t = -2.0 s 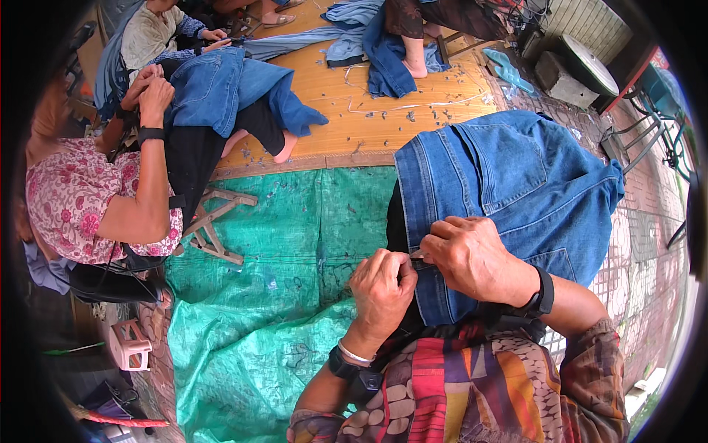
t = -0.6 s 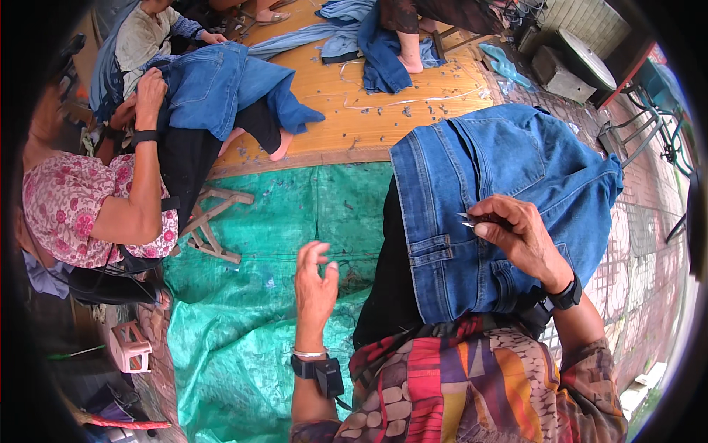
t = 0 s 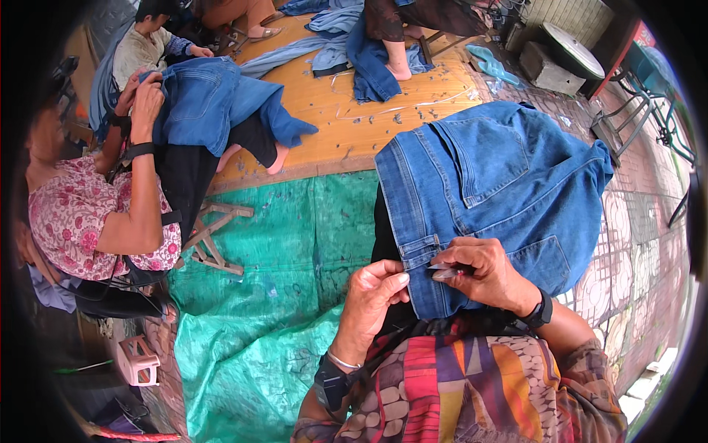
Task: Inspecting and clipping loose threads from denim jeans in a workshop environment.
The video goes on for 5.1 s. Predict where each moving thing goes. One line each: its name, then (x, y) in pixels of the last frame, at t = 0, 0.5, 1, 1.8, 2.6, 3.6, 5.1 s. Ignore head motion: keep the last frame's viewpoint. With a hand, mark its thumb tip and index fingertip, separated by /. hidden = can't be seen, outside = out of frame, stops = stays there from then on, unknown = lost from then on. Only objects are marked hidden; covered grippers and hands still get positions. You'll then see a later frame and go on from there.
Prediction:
blue denim jeans: (496, 203) (499, 205) (501, 203) (500, 202) (495, 200) (500, 206) (501, 167)
small thread snips: (445, 269) (467, 255) (462, 258) (446, 262) (485, 239) (564, 226) (625, 207)
left hand: (407, 275)/(409, 273) (409, 275)/(411, 272) (439, 272)/(437, 261) (428, 257)/(424, 262) (299, 263)/(292, 261) (390, 275)/(388, 255) (331, 202)/(322, 189)
right hand: (443, 278)/(442, 266) (446, 263)/(454, 270) (445, 264)/(454, 264) (463, 269)/(460, 256) (492, 248)/(489, 236) (550, 229)/(554, 215) (619, 210)/(615, 208)

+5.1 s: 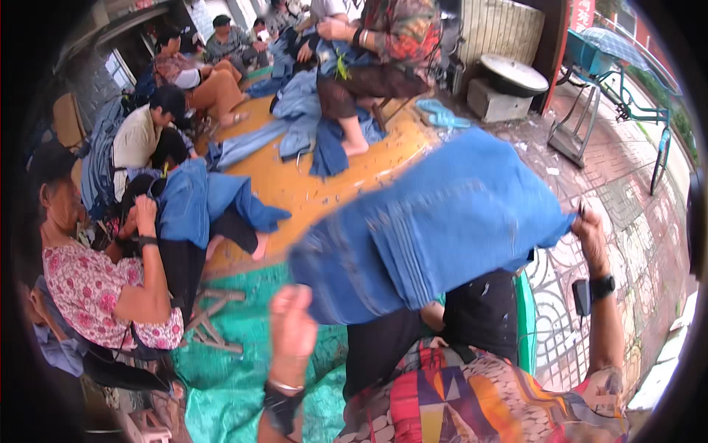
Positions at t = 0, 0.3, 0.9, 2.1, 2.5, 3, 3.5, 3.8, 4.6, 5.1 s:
blue denim jeans: (437, 227) (456, 264) (468, 264) (399, 212) (430, 242) (416, 251) (404, 249) stops
small thread snips: (582, 213) (577, 243) (494, 160) (601, 49) (564, 122) (488, 220) (477, 268) (430, 303) (411, 292) (395, 295)
left hand: (296, 286)/(289, 276) (351, 326)/(352, 313) (376, 286)/(402, 290) (189, 283)/(213, 258) (306, 255)/(326, 248) (349, 305)/(355, 297) (338, 318)/(311, 300) (383, 309)/(381, 295) (320, 318)/(321, 318) (341, 306)/(342, 307)
right hand: (576, 218)/(572, 218) (573, 253)/(567, 245) (482, 175)/(491, 164) (584, 48)/(589, 64) (524, 147)/(527, 151) (482, 226)/(481, 211) (465, 274)/(458, 255) (433, 311)/(421, 292) (424, 302)/(413, 284) (405, 305)/(395, 287)

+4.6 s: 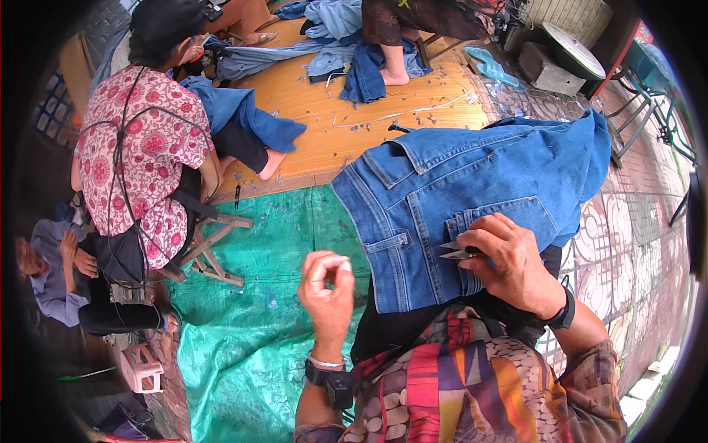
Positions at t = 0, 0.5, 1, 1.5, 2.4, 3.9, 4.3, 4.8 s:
blue denim jeans: (467, 194) (463, 196) (466, 195) (470, 196) (471, 199) (469, 181) (489, 192) (496, 192)
small thread snips: (460, 251) (443, 253) (400, 254) (403, 281) (445, 285) (416, 216) (412, 253) (472, 282)
left hand: (343, 264)/(344, 264) (371, 252)/(370, 253) (382, 259)/(374, 252) (369, 262)/(370, 260) (367, 261)/(354, 245) (377, 240)/(371, 207) (365, 246)/(355, 211) (335, 218)/(312, 188)
right hand: (471, 265)/(467, 243) (451, 266)/(447, 242) (402, 259)/(395, 246) (412, 282)/(406, 269) (449, 290)/(440, 273) (424, 222)/(426, 211) (418, 265)/(419, 244) (472, 291)/(473, 272)

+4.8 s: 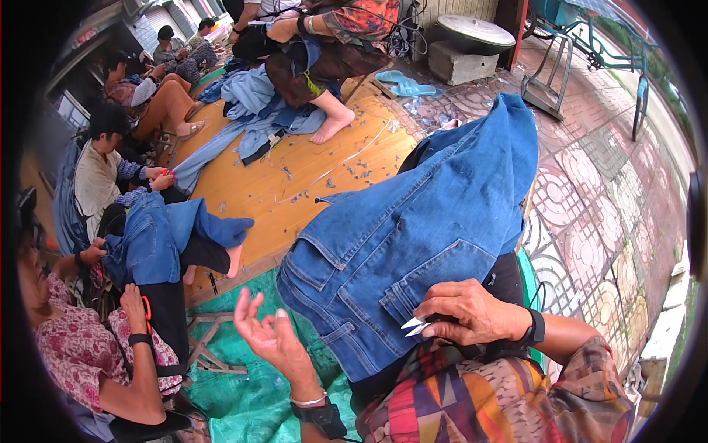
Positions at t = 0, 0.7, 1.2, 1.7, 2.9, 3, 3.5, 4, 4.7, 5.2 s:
blue denim jeans: (420, 235) (429, 231) (421, 240) (419, 239) (418, 241) (419, 238) (416, 247) (416, 246) (439, 228) (447, 225)
small thread snips: (423, 326) (432, 328) (451, 225) (462, 209) (439, 201) (451, 170) (433, 227) (419, 228) (531, 190) (507, 252)
left hand: (284, 309)/(256, 290) (390, 229)/(389, 228) (405, 242)/(394, 209) (413, 247)/(405, 230) (402, 242)/(396, 219) (400, 242)/(395, 221) (399, 243)/(394, 230) (398, 243)/(394, 231) (389, 233)/(383, 231) (417, 305)/(401, 316)
right hand: (425, 334)/(422, 317) (438, 338)/(433, 320) (444, 251)/(436, 198) (440, 225)/(441, 219) (413, 208)/(418, 211) (424, 186)/(429, 192) (435, 242)/(433, 220) (429, 238)/(426, 220) (531, 198)/(525, 189) (492, 261)/(497, 234)

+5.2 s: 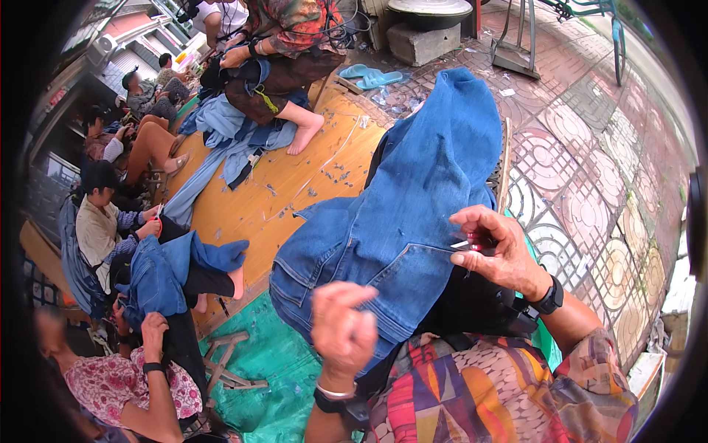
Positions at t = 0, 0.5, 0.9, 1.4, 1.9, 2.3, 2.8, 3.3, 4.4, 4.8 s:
blue denim jeans: (398, 227) (392, 226) (389, 229) (390, 229) (391, 229) (393, 227) (388, 219) (397, 209) (391, 229) (391, 229)
small thread snips: (470, 244) (448, 234) (411, 263) (450, 220) (414, 250) (415, 245) (397, 258) (520, 161) (502, 81) (497, 66)
left hand: (377, 313)/(365, 324) (402, 261)/(389, 249) (396, 268)/(390, 261) (393, 267)/(391, 260) (395, 259)/(394, 256) (395, 260)/(395, 257) (392, 262)/(392, 256) (381, 264)/(381, 257) (368, 274)/(367, 266) (282, 321)/(266, 312)
right hand: (454, 257)/(457, 226) (432, 246)/(430, 225) (418, 264)/(404, 253) (435, 230)/(441, 218) (426, 261)/(423, 243) (426, 254)/(423, 241) (402, 256)/(398, 244) (506, 165)/(511, 152) (530, 86)/(529, 73) (487, 72)/(482, 60)

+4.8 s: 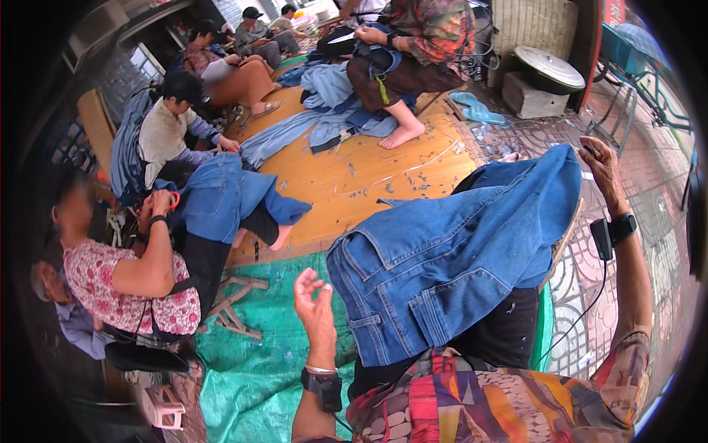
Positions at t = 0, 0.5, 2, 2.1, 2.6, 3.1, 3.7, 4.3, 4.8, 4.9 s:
blue denim jeans: (448, 255) (448, 253) (442, 207) (462, 223) (455, 242) stops
small thread snips: (592, 151) (551, 156) (615, 87) (609, 104) (547, 210) (404, 319) (428, 310) (414, 315) (430, 315) (438, 310)
left hand: (329, 283)/(317, 269) (329, 280)/(335, 279) (271, 226)/(286, 221) (334, 241)/(343, 240) (368, 294)/(382, 284) (377, 316)/(383, 308) (376, 318)/(390, 303) (379, 323)/(389, 311) (374, 318)/(390, 305) (355, 310)/(385, 295)
right hand: (583, 152)/(582, 141) (553, 169)/(547, 161) (610, 95)/(609, 100) (584, 120)/(586, 121) (519, 211)/(518, 199) (407, 313)/(395, 308) (430, 326)/(426, 301) (426, 327)/(418, 308) (426, 331)/(424, 311) (420, 333)/(420, 309)

